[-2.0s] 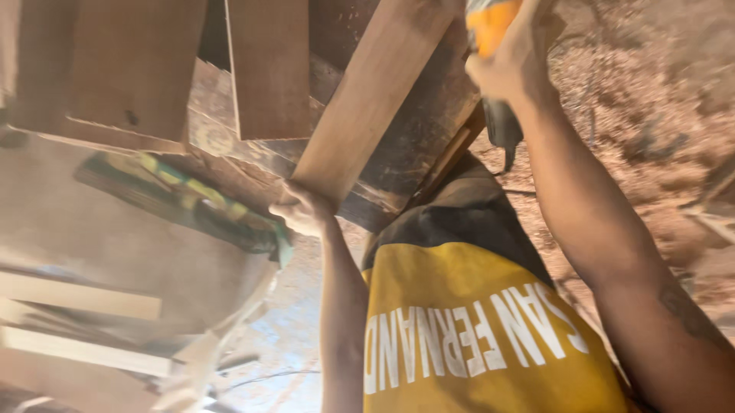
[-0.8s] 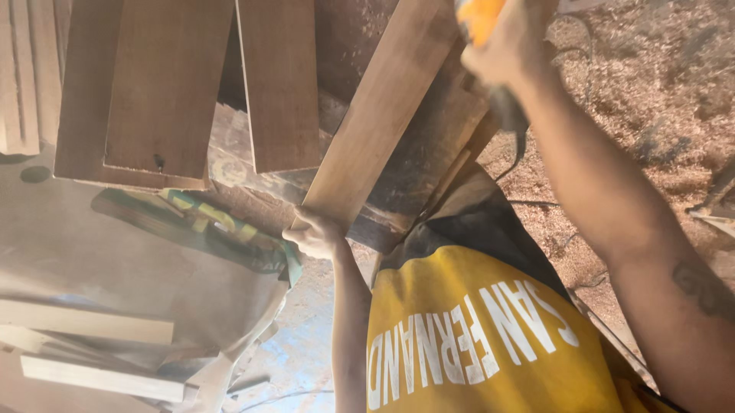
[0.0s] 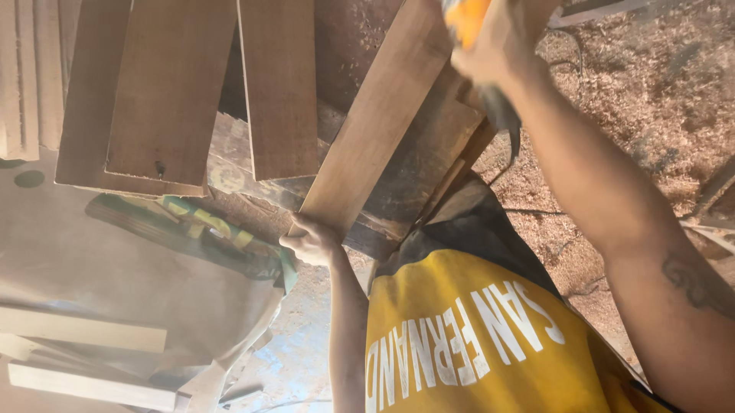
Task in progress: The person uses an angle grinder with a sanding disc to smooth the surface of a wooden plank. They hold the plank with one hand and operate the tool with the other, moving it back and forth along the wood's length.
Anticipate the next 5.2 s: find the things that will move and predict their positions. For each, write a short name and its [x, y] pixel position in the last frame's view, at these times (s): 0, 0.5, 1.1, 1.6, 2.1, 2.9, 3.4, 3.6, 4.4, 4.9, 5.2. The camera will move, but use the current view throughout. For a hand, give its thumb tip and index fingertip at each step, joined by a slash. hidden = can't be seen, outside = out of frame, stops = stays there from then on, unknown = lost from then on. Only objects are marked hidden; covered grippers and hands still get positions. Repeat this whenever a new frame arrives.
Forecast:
orange angle grinder: [473, 29] [486, 63] [423, 144] [486, 45] [489, 51] [436, 122] [487, 51] [437, 129] [450, 112] [410, 176] [400, 183]
long narrow wooden plank: [377, 115] [385, 103] [386, 92] [392, 94] [395, 100] [383, 95] [390, 89] [387, 90] [385, 124] [407, 98] [407, 98]
left hand: [293, 211]/[288, 233] [290, 208]/[289, 229] [289, 207]/[289, 228] [291, 211]/[288, 232] [295, 206]/[289, 226] [293, 204]/[290, 226] [292, 203]/[286, 226] [291, 201]/[288, 222] [292, 217]/[301, 205] [280, 237]/[296, 208] [282, 255]/[297, 226]
right hand: [462, 48]/outside [476, 82]/[503, 14] [430, 161]/[430, 100] [478, 69]/outside [480, 73]/[510, 0] [442, 143]/[445, 80] [477, 73]/[514, 3] [441, 149]/[447, 86] [449, 135]/[457, 71] [426, 190]/[400, 143] [420, 194]/[389, 151]

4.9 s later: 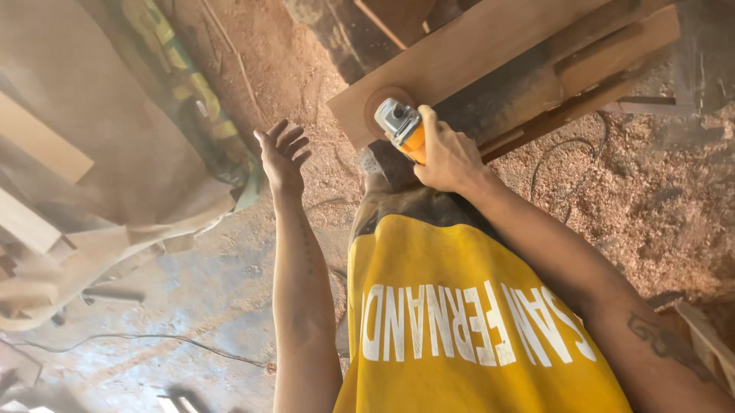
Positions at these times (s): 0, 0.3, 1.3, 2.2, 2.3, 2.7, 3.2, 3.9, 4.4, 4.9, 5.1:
orange angle grinder: [416, 142] [403, 144] [657, 46] [641, 167] [625, 165] [556, 119] [446, 113] [370, 137] [394, 130] [375, 144] [374, 146]
long narrow wooden plank: [471, 52] [471, 52] [461, 53] [399, 29] [399, 30] [394, 47] [387, 55] [387, 48] [396, 38] [408, 32] [410, 31]
left hand: [254, 135]/[283, 121] [245, 154]/[273, 138] [337, 139]/[303, 125] [341, 98]/[318, 106] [341, 99]/[319, 106] [335, 105]/[325, 109] [332, 108]/[323, 110] [339, 104]/[328, 104] [340, 104]/[332, 103] stops
right hand: [421, 163]/[426, 106] [413, 165]/[412, 107] [632, 51]/[706, 15] [639, 171]/[644, 140] [618, 168]/[620, 136] [558, 132]/[542, 96] [430, 114]/[422, 97] [353, 147]/[355, 124] [376, 134]/[374, 113] [358, 160]/[371, 128] [360, 161]/[376, 128]

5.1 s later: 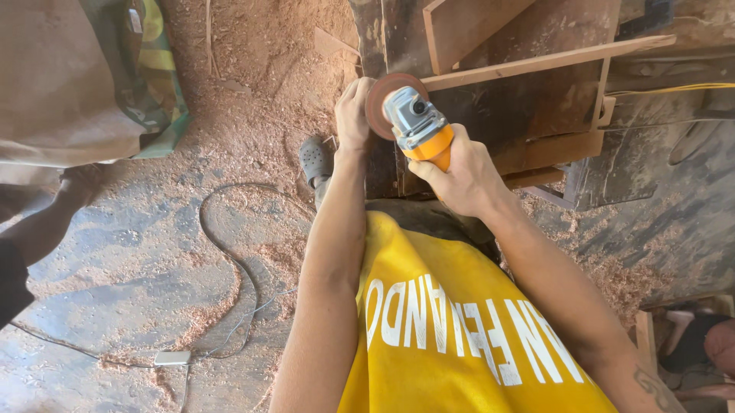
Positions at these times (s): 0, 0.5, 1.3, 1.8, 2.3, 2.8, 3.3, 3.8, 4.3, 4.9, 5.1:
orange angle grinder: [432, 151] [538, 151] [657, 117] [537, 132] [466, 133] [480, 143] [652, 133] [642, 198] [589, 234] [584, 232] [586, 227]
long narrow wooden plank: [523, 67] [512, 77] [510, 79] [523, 69] [528, 69] [527, 70] [517, 84] [507, 101] [494, 128] [511, 103] [516, 85]
left hand: [381, 94]/[378, 87] [374, 96]/[375, 86] [380, 86]/[381, 86] [385, 87]/[381, 86] [390, 90]/[383, 83] [385, 93]/[385, 84] [388, 93]/[384, 93] [375, 157]/[380, 141] [356, 186]/[366, 116] [363, 128]/[365, 111] [378, 114]/[366, 108]
right hand: [415, 161]/[437, 135] [523, 140]/[538, 125] [669, 86]/[655, 86] [526, 115]/[532, 101] [443, 135]/[463, 116] [465, 151]/[488, 128] [653, 111]/[645, 106] [664, 178]/[656, 171] [611, 215]/[608, 206] [607, 210]/[596, 201] [608, 207]/[596, 196]

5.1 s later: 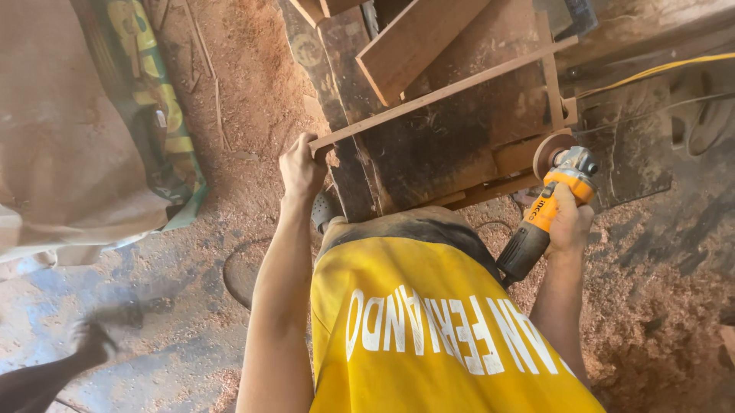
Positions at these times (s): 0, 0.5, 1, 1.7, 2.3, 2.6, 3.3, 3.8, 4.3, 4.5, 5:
orange angle grinder: [549, 209] [466, 165] [370, 164] [453, 157] [571, 113] [593, 104] [463, 142] [382, 155] [416, 148] [502, 134] [614, 122]
long narrow wooden plank: [443, 93] [433, 86] [422, 90] [433, 92] [435, 101] [440, 101] [442, 91] [436, 90] [440, 83] [447, 88] [453, 103]
right hand: [562, 185]/[552, 177] [453, 152]/[451, 137] [351, 174]/[365, 150] [432, 154]/[448, 138] [565, 89]/[558, 88] [595, 69]/[586, 73] [443, 130]/[454, 117] [358, 157]/[379, 136] [399, 152]/[417, 128] [484, 124]/[492, 110] [620, 90]/[614, 88]

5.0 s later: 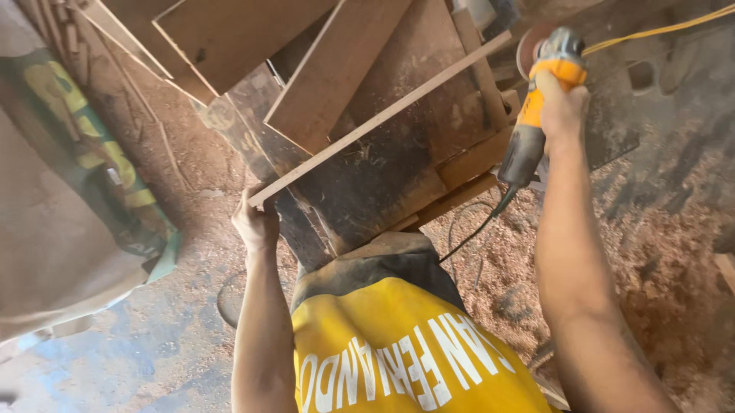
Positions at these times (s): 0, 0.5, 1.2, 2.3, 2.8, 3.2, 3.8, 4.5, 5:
orange angle grinder: [543, 103] [464, 178] [311, 212] [534, 71] [450, 149] [352, 219] [386, 214] [577, 95] [546, 159]
long narrow wooden plank: [381, 118] [367, 98] [358, 105] [373, 113] [376, 118] [369, 132] [366, 134] [389, 142] [371, 136]
left hand: [268, 185]/[262, 183] [276, 181]/[265, 175] [270, 181]/[263, 176] [273, 189]/[262, 190] [277, 200]/[274, 185] [293, 196]/[287, 179] [288, 204]/[281, 186] [278, 202]/[274, 196] [296, 248]/[290, 241]
right hand: [539, 71]/[536, 67] [455, 159]/[449, 145] [292, 225]/[307, 191] [531, 36]/[526, 41] [440, 138]/[429, 124] [341, 228]/[338, 207] [364, 221]/[369, 195] [562, 71]/[563, 68] [546, 134]/[539, 127]

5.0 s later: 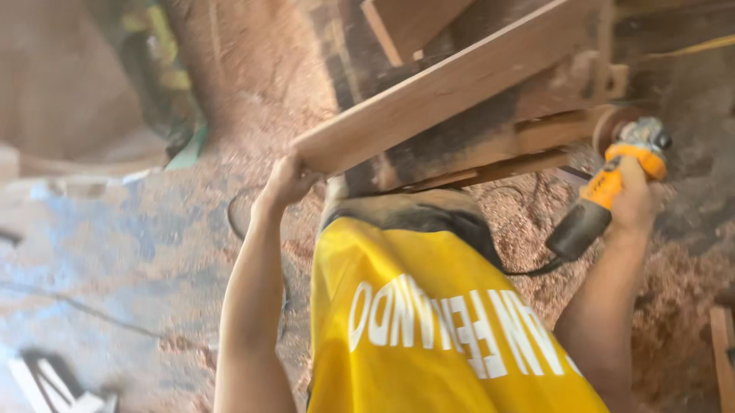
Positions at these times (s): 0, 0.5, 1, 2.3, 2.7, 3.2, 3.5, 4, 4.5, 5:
orange angle grinder: [611, 184] [563, 193] [514, 191] [425, 164] [584, 127] [661, 96] [544, 117] [384, 152] [439, 150] [669, 96]
long narrow wooden plank: [442, 89] [442, 79] [442, 65] [454, 67] [460, 86] [470, 83] [475, 50] [461, 54] [455, 63] [481, 77]
left hand: [320, 174]/[315, 165] [324, 156]/[331, 116] [333, 121]/[329, 103] [352, 120]/[353, 102] [343, 131]/[350, 117] [337, 136]/[344, 122] [349, 118]/[342, 101] [344, 118]/[339, 91] [332, 128]/[333, 113] [348, 137]/[342, 127]
right hand: [626, 157]/[622, 148] [574, 170]/[563, 165] [508, 174]/[503, 157] [404, 167]/[422, 142] [569, 107]/[571, 98] [670, 61]/[673, 48] [531, 110]/[547, 78] [363, 159]/[380, 133] [418, 147]/[438, 124] [669, 67]/[665, 61]

